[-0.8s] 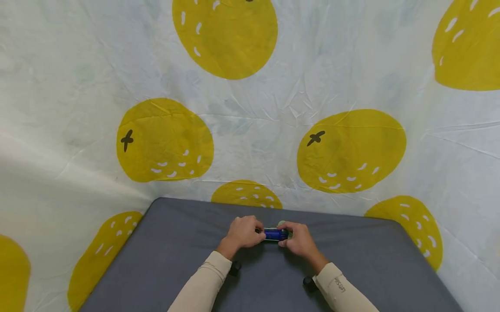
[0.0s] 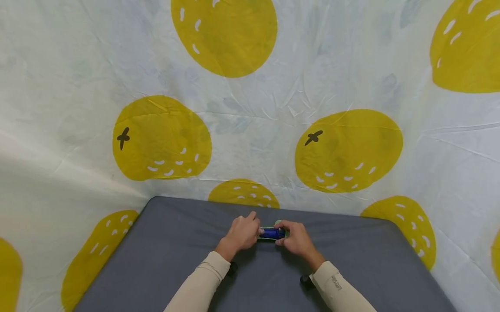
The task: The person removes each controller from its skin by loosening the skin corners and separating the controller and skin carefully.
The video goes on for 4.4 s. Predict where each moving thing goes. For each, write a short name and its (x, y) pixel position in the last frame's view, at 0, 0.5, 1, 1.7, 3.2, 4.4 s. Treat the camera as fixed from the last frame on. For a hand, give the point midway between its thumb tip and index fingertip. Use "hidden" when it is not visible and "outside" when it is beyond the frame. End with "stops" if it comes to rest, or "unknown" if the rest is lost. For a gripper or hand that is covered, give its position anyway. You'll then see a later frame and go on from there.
left hand: (264, 233) (256, 230) (260, 237) (267, 240) (254, 235) (259, 231)

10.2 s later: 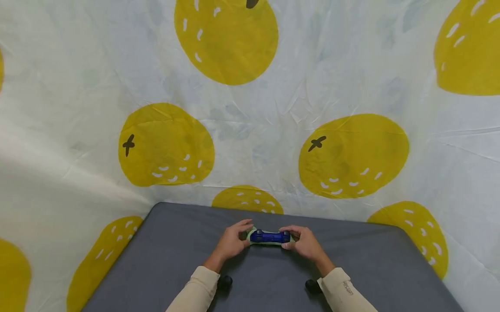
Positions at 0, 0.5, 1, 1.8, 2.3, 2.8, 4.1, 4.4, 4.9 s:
light green silicone controller skin: (269, 244) (270, 243) (270, 240) (268, 239) (269, 236) (268, 237) (272, 235) stops
left hand: (258, 235) (264, 235) (264, 232) (261, 228) (261, 222) (261, 221) (265, 229) stops
right hand: (285, 240) (287, 239) (287, 236) (289, 232) (290, 229) (290, 229) (295, 223) (294, 223) (292, 235)

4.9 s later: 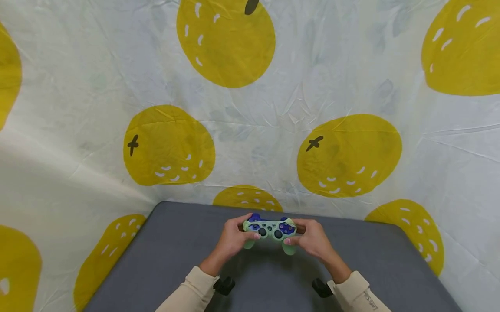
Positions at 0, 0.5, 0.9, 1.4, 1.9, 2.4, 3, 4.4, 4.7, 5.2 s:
blue game controller: (270, 226) (269, 230) (268, 236) (267, 240) stops
light green silicone controller skin: (270, 231) (269, 236) (268, 241) (267, 245) (266, 247) stops
left hand: (262, 224) (262, 231) (261, 236) (260, 241) (259, 244) stops
right hand: (290, 233) (290, 237) (289, 243) (288, 248) (286, 250) (287, 248) (289, 249) (283, 253) (279, 245) (280, 246)

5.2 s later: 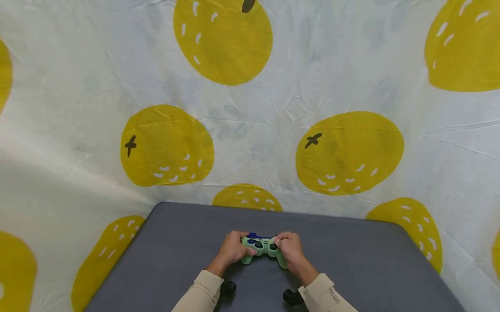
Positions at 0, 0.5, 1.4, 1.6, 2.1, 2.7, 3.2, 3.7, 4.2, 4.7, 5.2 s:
light green silicone controller skin: (265, 247) (265, 248) (265, 247) (264, 247) (264, 248) (265, 247) (264, 247) (254, 247) (253, 248) (264, 248) (265, 249)
right hand: (280, 243) (278, 250) (280, 254) (283, 254) (277, 247) (286, 256) (286, 254) (265, 243) (264, 247) (281, 250) (286, 259)

